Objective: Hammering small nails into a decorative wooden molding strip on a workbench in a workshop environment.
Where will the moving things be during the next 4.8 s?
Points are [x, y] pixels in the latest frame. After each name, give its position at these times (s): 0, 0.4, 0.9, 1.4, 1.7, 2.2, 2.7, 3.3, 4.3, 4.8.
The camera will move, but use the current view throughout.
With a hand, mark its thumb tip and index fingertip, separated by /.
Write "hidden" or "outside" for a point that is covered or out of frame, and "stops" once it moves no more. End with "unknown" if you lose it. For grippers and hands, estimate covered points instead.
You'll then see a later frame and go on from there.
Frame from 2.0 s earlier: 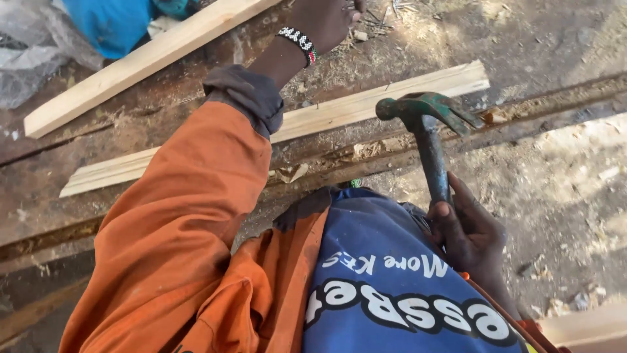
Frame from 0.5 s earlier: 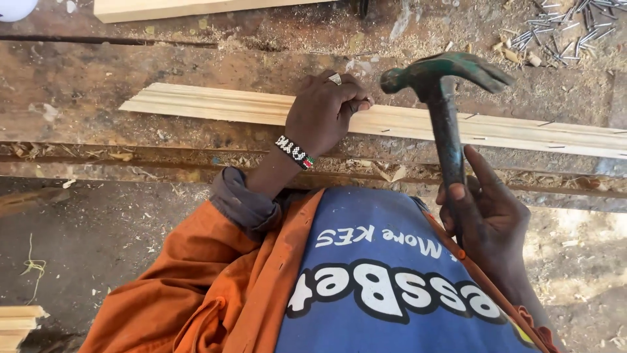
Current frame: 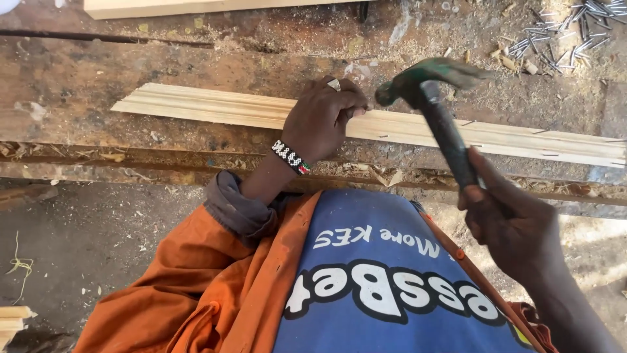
green claw hammer: [438, 116] [427, 121] [465, 153] [497, 172] [514, 169] [498, 142] [410, 121] [354, 144] [367, 159] [459, 194]
small steel nail: hidden hidden hidden hidden hidden [390, 8] [283, 130] [286, 130] hidden hidden
left hand: [353, 110]/[363, 112] [307, 85]/[317, 70] [390, 58]/[383, 57] [527, 37]/[523, 24] [515, 30]/[518, 44] [384, 6]/[387, 13] [272, 127]/[284, 129] [268, 126]/[286, 124] [263, 108]/[265, 87] [525, 40]/[507, 35]
right hand: [472, 194]/[478, 152] [469, 191]/[467, 154] [460, 218]/[450, 211] [497, 239]/[477, 222] [511, 231]/[481, 231] [499, 209]/[471, 225] [413, 211]/[409, 186] [383, 213]/[392, 169] [386, 225]/[390, 187] [469, 257]/[468, 239]

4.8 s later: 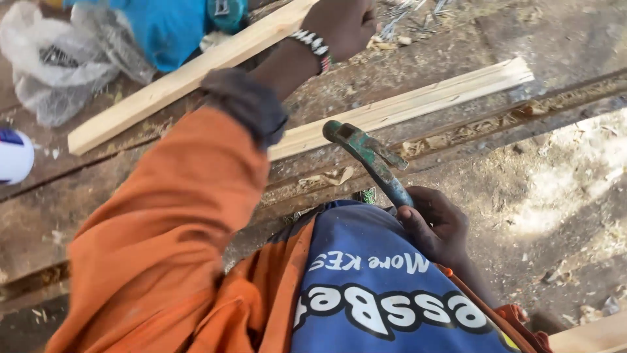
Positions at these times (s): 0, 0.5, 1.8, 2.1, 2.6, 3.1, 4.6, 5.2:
green claw hammer: [372, 162] [439, 145] [242, 132] [229, 138] [221, 143] [235, 139] [384, 105] [361, 99]
left hand: [377, 25]/[353, 29] [401, 26]/[397, 6] [204, 155]/[204, 155] [205, 156]/[206, 155] [211, 157]/[209, 152] [159, 156]/[153, 142] [396, 3]/[387, 10] [166, 80]/[166, 65]
right hand: [402, 210]/[404, 196] [446, 201]/[450, 187] [287, 178]/[282, 146] [275, 173]/[268, 141] [269, 175]/[258, 145] [283, 174]/[273, 145] [410, 155]/[406, 146] [379, 155]/[379, 150]

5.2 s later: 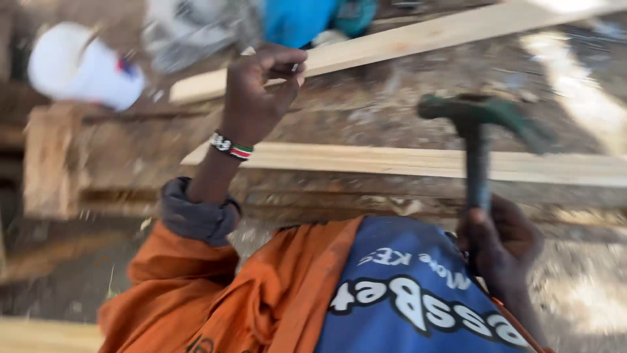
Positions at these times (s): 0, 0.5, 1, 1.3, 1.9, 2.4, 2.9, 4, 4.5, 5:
green claw hammer: [476, 147] [377, 125] [283, 138] [254, 154] [242, 163] [251, 148] [314, 172] [523, 183] [505, 183] [521, 163]
small steel nail: [302, 72] [192, 165] [216, 165] [221, 163] [229, 161] [219, 165] hidden hidden hidden hidden
left hand: [301, 71]/[307, 57] [189, 164]/[193, 158] [211, 165]/[221, 161] [213, 163]/[221, 157] [224, 161]/[226, 158] [203, 174]/[189, 159] [183, 146]/[170, 132] [549, 72]/[568, 55] [567, 64]/[566, 57] [533, 32]/[551, 13]
right hand: [475, 210]/[472, 203] [389, 187]/[393, 181] [310, 194]/[316, 185] [295, 203]/[290, 160] [287, 199]/[278, 170] [297, 198]/[291, 165] [339, 214]/[344, 184] [514, 234]/[531, 214] [502, 235]/[527, 254] [507, 219]/[515, 213]

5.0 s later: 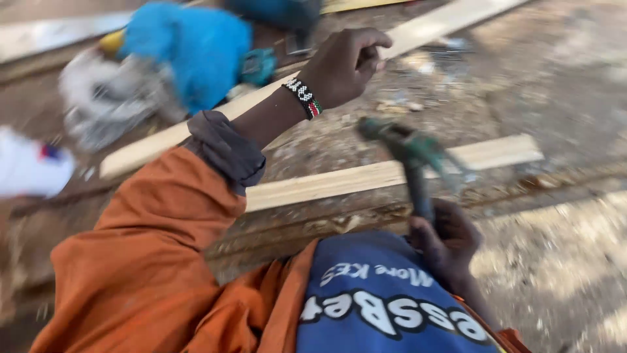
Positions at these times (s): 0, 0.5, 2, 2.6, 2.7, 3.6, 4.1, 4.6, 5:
green claw hammer: [412, 167] [359, 177] [103, 231] [103, 219] [99, 222] [303, 204] [365, 231] [405, 185] [415, 167]
small steel nail: [383, 57] [91, 173] [128, 228] [125, 230] [126, 231] hidden hidden hidden hidden
left hand: [383, 63]/[390, 48] [79, 176]/[87, 164] [121, 234]/[126, 227] [120, 233]/[124, 228] [118, 235]/[125, 230] [183, 161]/[193, 156] [407, 73]/[391, 73] [413, 75]/[410, 70] [413, 72]/[411, 63]
right hand: [414, 218]/[423, 210] [360, 205]/[351, 163] [160, 252]/[145, 223] [159, 236]/[143, 212] [157, 243]/[140, 218] [324, 245]/[329, 232] [395, 262]/[402, 244] [411, 228]/[417, 217] [420, 213]/[419, 216]

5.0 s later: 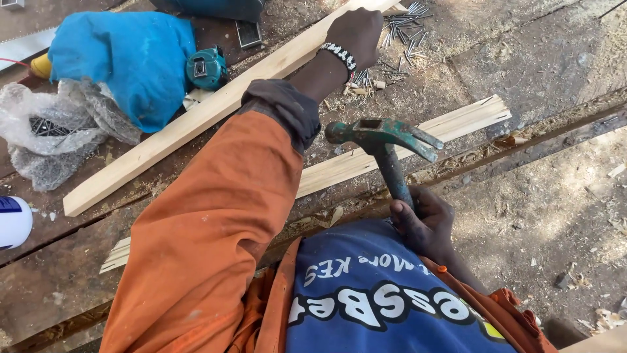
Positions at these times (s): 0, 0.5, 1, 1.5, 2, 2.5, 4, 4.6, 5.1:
green claw hammer: [384, 155] [394, 159] [337, 167] [150, 204] [129, 233] [127, 237] [119, 225] [110, 222] [165, 183]
small steel nail: hidden [364, 54] [216, 167] [81, 271] [99, 259] [101, 255] [101, 254] [80, 274] [80, 274]
left hand: [371, 48]/[368, 39] [364, 43]/[357, 59] [141, 155]/[131, 139] [108, 249]/[113, 246] [121, 241]/[127, 241] [124, 239]/[124, 235] [130, 235]/[126, 238] [99, 268]/[77, 261] [133, 284]/[105, 252]
right hand: [395, 202]/[396, 203] [398, 206]/[398, 210] [344, 220]/[354, 235] [184, 271]/[183, 248] [165, 283]/[160, 244] [160, 276]/[154, 239] [157, 254]/[146, 225] [151, 256]/[132, 225] [202, 201]/[182, 176]

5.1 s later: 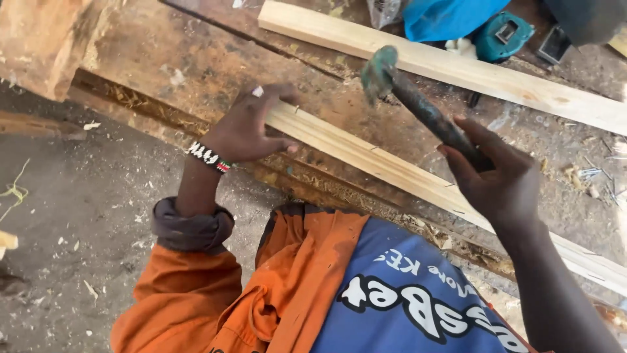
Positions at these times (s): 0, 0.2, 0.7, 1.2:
green claw hammer: [416, 103] [425, 97] [440, 106] [440, 106]
grooved wooden molding strip: [446, 194] [446, 194] [446, 194] [469, 177]
left hand: [296, 149]/[299, 100] [283, 143]/[300, 103] [287, 134]/[276, 89] [256, 54]/[222, 35]
right hand: [443, 153]/[463, 121] [464, 131]/[482, 108] [538, 230]/[545, 203] [546, 229]/[593, 216]

